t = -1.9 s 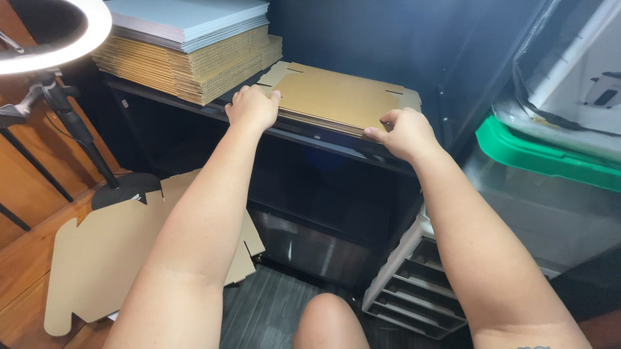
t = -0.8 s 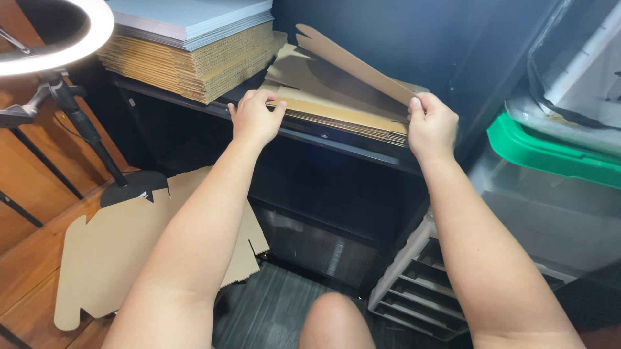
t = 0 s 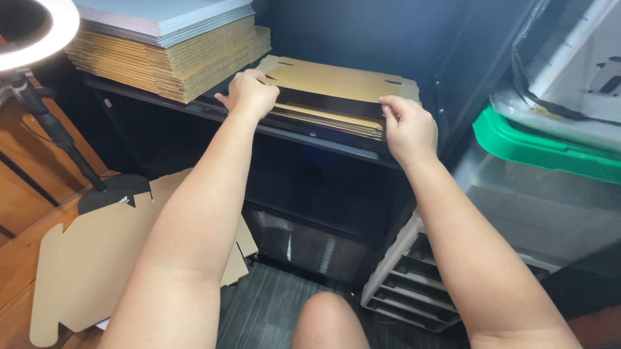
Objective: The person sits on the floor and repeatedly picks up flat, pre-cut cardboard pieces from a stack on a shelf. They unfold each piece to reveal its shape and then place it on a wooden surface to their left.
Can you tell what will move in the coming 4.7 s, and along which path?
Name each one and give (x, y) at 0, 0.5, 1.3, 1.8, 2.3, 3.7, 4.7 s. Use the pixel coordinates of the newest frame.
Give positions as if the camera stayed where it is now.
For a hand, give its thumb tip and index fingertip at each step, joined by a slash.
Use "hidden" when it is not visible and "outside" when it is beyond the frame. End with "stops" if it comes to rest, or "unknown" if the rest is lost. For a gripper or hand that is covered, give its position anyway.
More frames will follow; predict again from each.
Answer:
brown die-cut cardboard box blank: (335, 85) (330, 84) (319, 97) (309, 119) (310, 118) (280, 173) (332, 231)
left hand: (271, 93)/(268, 85) (253, 88)/(262, 76) (236, 101)/(235, 102) (234, 132)/(210, 125) (240, 149)/(229, 122) (103, 184)/(150, 182) (275, 265)/(282, 250)
right hand: (388, 108)/(380, 102) (383, 115)/(373, 104) (378, 130)/(368, 121) (377, 153)/(371, 143) (337, 179)/(347, 187) (334, 202)/(336, 184) (390, 227)/(374, 207)

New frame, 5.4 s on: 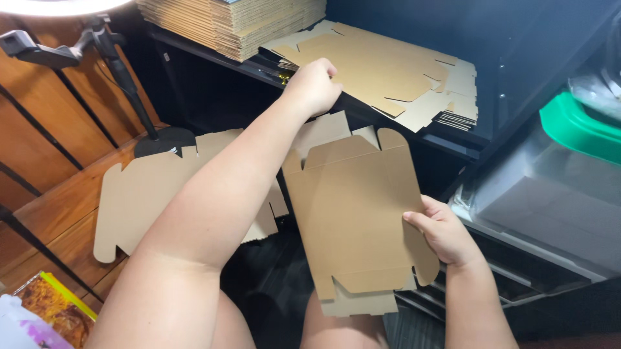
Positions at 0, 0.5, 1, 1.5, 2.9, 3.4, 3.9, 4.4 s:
brown die-cut cardboard box blank: (357, 213) (348, 218) (307, 196) (258, 206) (236, 213) (197, 182) (194, 188) (193, 194)
left hand: (331, 92)/(332, 79) (379, 95)/(382, 86) (251, 215)/(239, 199) (211, 231)/(206, 214) (200, 208)/(202, 184) (67, 213)/(62, 202) (82, 219)/(77, 211) (97, 237)/(73, 233)
right hand: (407, 220)/(397, 205) (390, 217)/(382, 202) (349, 205)/(348, 195) (304, 203)/(289, 206) (274, 225)/(273, 204) (287, 182)/(288, 168) (274, 179)/(273, 165) (274, 191)/(278, 177)

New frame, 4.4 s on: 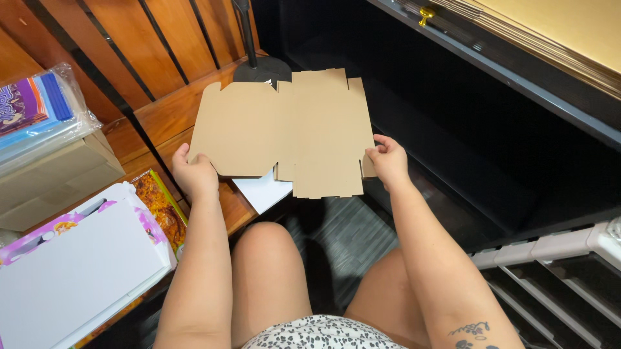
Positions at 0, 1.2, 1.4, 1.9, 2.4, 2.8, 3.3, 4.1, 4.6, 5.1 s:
left hand: (199, 151)/(182, 142) (212, 159)/(186, 150) (213, 160)/(186, 150) (296, 146)/(294, 139) (293, 153)/(293, 151) stops
right hand: (365, 149)/(373, 135) (358, 155)/(368, 141) (358, 156)/(370, 142) (329, 166)/(334, 148) (306, 168)/(313, 157) (307, 164)/(316, 161) stops

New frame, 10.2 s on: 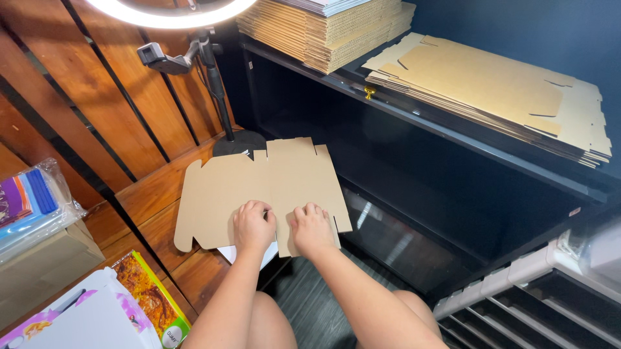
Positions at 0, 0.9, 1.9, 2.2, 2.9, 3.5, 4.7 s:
left hand: (272, 215)/(272, 213) (272, 215)/(273, 213) (272, 214)/(273, 212) (273, 213)/(273, 212) (273, 213)/(272, 211) (277, 208)/(278, 208) (414, 76)/(406, 69)
right hand: (289, 223)/(298, 221) (289, 224)/(298, 221) (288, 223)/(297, 220) (288, 223)/(297, 220) (288, 223)/(297, 220) (308, 232)/(308, 220) (511, 133)/(517, 121)

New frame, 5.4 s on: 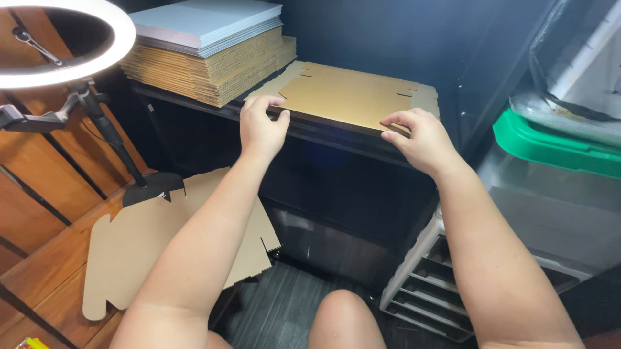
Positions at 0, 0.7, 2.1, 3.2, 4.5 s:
brown die-cut cardboard box blank: (344, 96) (325, 126) (236, 221) (226, 216) (190, 241)
left hand: (286, 116)/(282, 108) (306, 150)/(296, 139) (198, 239)/(192, 220) (265, 230)/(253, 218) (84, 297)/(69, 284)
right hand: (385, 139)/(386, 128) (386, 155)/(387, 141) (275, 253)/(274, 244) (254, 248)/(249, 235) (274, 248)/(279, 231)

